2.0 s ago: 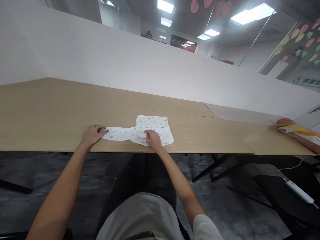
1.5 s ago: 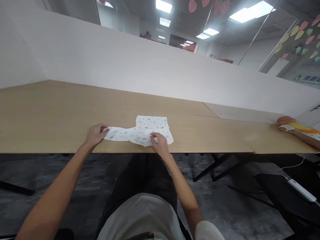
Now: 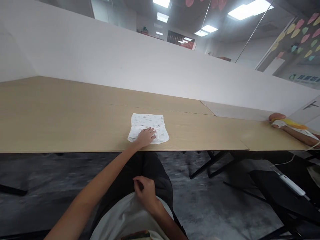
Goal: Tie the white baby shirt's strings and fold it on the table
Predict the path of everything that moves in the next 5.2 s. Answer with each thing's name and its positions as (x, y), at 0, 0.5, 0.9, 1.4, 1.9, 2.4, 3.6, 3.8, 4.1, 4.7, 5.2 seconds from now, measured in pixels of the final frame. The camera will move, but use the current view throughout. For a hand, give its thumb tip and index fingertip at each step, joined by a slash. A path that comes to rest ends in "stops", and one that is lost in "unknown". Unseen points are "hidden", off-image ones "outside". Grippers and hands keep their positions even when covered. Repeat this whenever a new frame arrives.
white patterned baby shirt: (148, 127) (148, 129) (148, 129) (148, 126) (147, 129) (148, 129) (146, 128) (148, 124) (154, 101) (151, 136) (150, 136)
left hand: (155, 136)/(157, 133) (127, 139)/(134, 138) (130, 139)/(134, 140) (130, 116)/(132, 116) (134, 121)/(135, 123) (133, 123)/(133, 123) (132, 118)/(132, 120) (132, 110)/(131, 113) (131, 80)/(129, 77) (129, 122)/(124, 120) (110, 125)/(106, 122)
right hand: (136, 183)/(131, 181) (171, 145)/(167, 141) (169, 139)/(166, 138) (170, 121)/(166, 122) (164, 123)/(162, 123) (164, 123)/(162, 124) (165, 122)/(164, 123) (170, 113)/(167, 115) (180, 87)/(181, 91) (169, 121)/(173, 121) (181, 124)/(179, 123)

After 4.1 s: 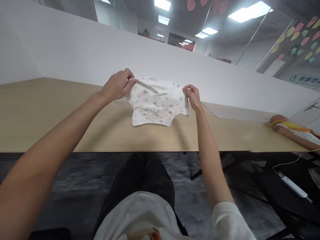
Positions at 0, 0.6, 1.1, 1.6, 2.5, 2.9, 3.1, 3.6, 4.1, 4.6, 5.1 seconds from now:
white patterned baby shirt: (157, 102) (152, 136) (152, 137) (149, 135) stops
left hand: (135, 82)/(133, 79) (131, 123)/(126, 121) (113, 125)/(108, 122) (112, 121)/(107, 120) (149, 122)/(149, 123) (149, 123)/(149, 123) (148, 123)/(148, 123) (149, 122)/(150, 124) (150, 123)/(151, 126) (149, 128)/(150, 129) (149, 128)/(150, 128)
right hand: (182, 89)/(183, 92) (171, 122)/(175, 122) (182, 125)/(180, 124) (184, 125)/(183, 124) (152, 122)/(150, 122) (152, 123)/(151, 123) (152, 123)/(151, 124) (153, 123)/(150, 124) (157, 123)/(155, 120) (152, 129)/(151, 129) (153, 128)/(151, 128)

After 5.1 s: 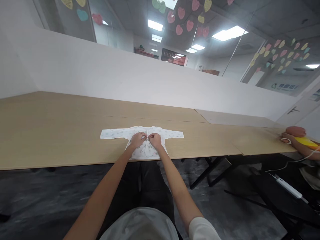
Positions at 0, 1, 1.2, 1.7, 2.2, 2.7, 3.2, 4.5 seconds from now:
left hand: (146, 137)/(147, 137) (149, 136)/(147, 141) (149, 141)/(146, 145) (146, 143)/(147, 145) (147, 142)/(147, 144) (144, 143)/(147, 144) (144, 142)/(147, 141) (144, 142)/(145, 142)
right hand: (150, 137)/(148, 137) (153, 135)/(153, 131) (153, 135)/(152, 132) (150, 144)/(148, 139) (150, 143)/(149, 137) (150, 143)/(147, 138) (151, 144)/(147, 139) (148, 132)/(148, 132)

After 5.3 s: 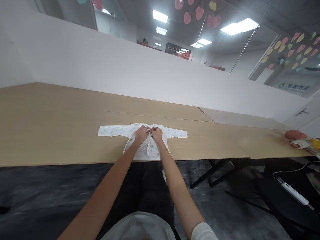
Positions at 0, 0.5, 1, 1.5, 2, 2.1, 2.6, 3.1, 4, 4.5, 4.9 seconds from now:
left hand: (149, 130)/(150, 130) (148, 129)/(149, 129) (147, 129)/(148, 129) (149, 129)/(149, 129) (147, 128)/(148, 129) (147, 128)/(148, 128) (146, 129)/(147, 129) (144, 134)/(148, 134) (148, 136)/(149, 135) stops

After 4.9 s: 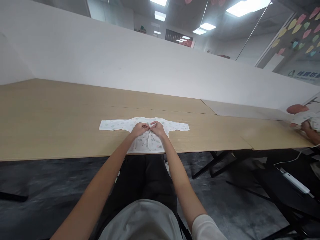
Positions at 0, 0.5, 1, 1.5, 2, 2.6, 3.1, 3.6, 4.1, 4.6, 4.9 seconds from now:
white patterned baby shirt: (149, 135) (148, 135) (148, 135) (148, 135) (148, 135) (149, 135) (149, 135) (150, 106) (147, 130) (147, 132) (147, 132)
left hand: (149, 128)/(150, 129) (147, 129)/(149, 129) (147, 134)/(150, 136) (150, 136)/(151, 136) (150, 135)/(150, 133) (147, 137)/(148, 136) (127, 123)/(126, 120) (118, 91)/(117, 89) (114, 133)/(117, 132) (108, 139)/(111, 136) (100, 135)/(105, 130)
right hand: (151, 129)/(150, 124) (153, 130)/(151, 127) (150, 133)/(150, 132) (154, 136)/(150, 130) (152, 136)/(149, 132) (154, 137)/(152, 138) (171, 123)/(169, 121) (182, 97)/(184, 99) (181, 131)/(179, 133) (191, 135)/(186, 132) (193, 132)/(190, 132)

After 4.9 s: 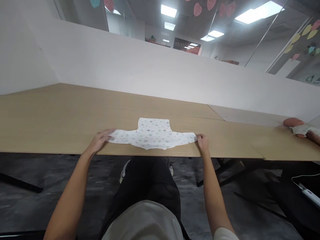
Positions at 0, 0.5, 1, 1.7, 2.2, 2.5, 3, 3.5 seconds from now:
left hand: (112, 135)/(116, 130) (114, 135)/(112, 130) (114, 135)/(112, 131) (113, 134)/(108, 132) (142, 122)/(138, 116) (160, 134)/(163, 130) (140, 143)/(145, 136) (137, 144)/(140, 145)
right hand: (199, 137)/(196, 136) (196, 132)/(195, 132) (155, 133)/(156, 126) (142, 147)/(141, 143) (144, 186)/(140, 186) (144, 184)/(141, 186) (164, 165)/(159, 162) (175, 146)/(170, 145)

